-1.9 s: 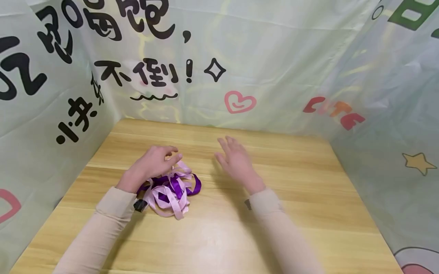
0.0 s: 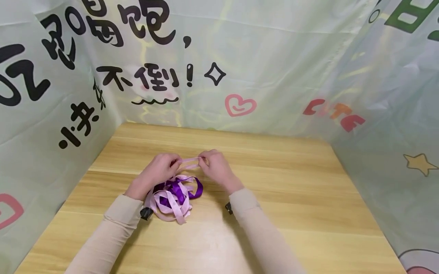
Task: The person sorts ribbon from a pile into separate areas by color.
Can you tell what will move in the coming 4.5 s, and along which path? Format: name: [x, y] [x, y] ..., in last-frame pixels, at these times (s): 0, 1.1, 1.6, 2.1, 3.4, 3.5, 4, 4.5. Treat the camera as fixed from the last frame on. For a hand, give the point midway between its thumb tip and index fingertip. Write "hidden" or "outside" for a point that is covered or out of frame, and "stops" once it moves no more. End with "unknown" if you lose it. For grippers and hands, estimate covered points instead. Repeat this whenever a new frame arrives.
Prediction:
light pink ribbon: [190, 161] [201, 145] [206, 141] [214, 140] [224, 145] stops
left hand: [184, 163] [171, 152] [166, 146] [163, 144] [173, 142] stops
right hand: [201, 159] [238, 142] [256, 138] [271, 139] [284, 150] stops

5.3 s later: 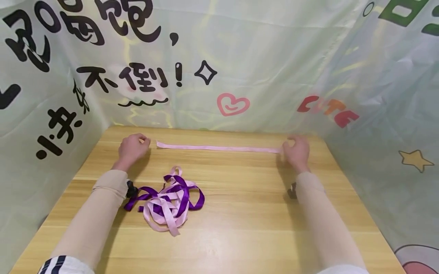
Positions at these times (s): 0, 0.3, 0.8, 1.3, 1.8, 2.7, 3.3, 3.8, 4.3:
light pink ribbon: [176, 180] [176, 180] [176, 180] [176, 180] [177, 169] [178, 165] [183, 160] [191, 154] [199, 150]
left hand: [151, 140] [150, 142] [162, 152] [173, 162] [178, 167] [178, 167] [175, 163] [166, 158] [159, 154]
right hand: [291, 141] [276, 144] [242, 148] [210, 154] [184, 166] [184, 170] [199, 158] [222, 149] [242, 145]

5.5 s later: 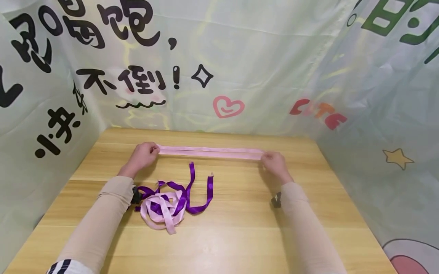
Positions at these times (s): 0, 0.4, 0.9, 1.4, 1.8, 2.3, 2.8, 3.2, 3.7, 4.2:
left hand: [161, 151] [161, 150] [162, 151] [162, 151] [162, 149] [154, 146] [152, 152] [151, 163] [160, 185] [165, 196]
right hand: [266, 160] [267, 157] [268, 156] [269, 157] [269, 155] [268, 149] [245, 150] [217, 158] [194, 171] [178, 189]

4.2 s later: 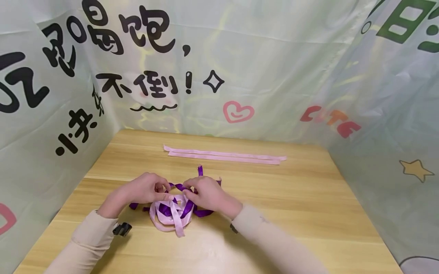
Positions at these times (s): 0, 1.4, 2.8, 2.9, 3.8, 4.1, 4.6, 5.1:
light pink ribbon: [176, 215] [179, 181] [186, 165] [187, 166] [193, 161] [199, 159] [203, 156] [207, 155]
left hand: [174, 198] [171, 184] [181, 172] [184, 173] [177, 167] [176, 169] [171, 162] [173, 160]
right hand: [186, 191] [193, 181] [197, 170] [193, 171] [216, 161] [227, 155] [241, 151] [248, 150]

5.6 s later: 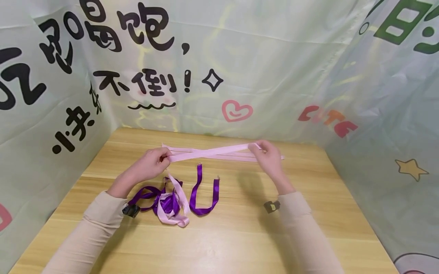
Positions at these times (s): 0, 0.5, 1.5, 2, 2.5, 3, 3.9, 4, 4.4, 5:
light pink ribbon: [210, 152] [214, 151] [217, 148] [219, 148] [221, 151] [222, 156] [224, 157] [224, 157] [225, 157] [222, 162]
left hand: [172, 161] [172, 158] [166, 157] [169, 156] [165, 154] [166, 156] [167, 158] [166, 159] [161, 157] [162, 156]
right hand: [254, 147] [264, 145] [275, 149] [275, 155] [280, 158] [280, 165] [280, 167] [281, 166] [288, 160] [266, 158]

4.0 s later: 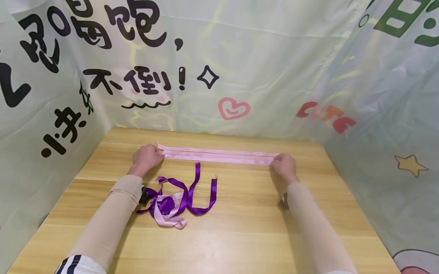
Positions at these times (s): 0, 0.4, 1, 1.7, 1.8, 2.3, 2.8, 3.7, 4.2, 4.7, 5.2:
light pink ribbon: [164, 221] [164, 221] [164, 221] [164, 221] [164, 221] [164, 221] [173, 212] [177, 183] [182, 173] [187, 165] [191, 159]
left hand: [162, 159] [157, 157] [157, 156] [170, 190] [171, 196] [168, 205] [168, 199] [182, 183] [177, 178] [172, 169] [160, 165]
right hand: [279, 164] [286, 158] [264, 156] [204, 179] [199, 181] [186, 194] [185, 202] [183, 184] [194, 172] [212, 163] [226, 158]

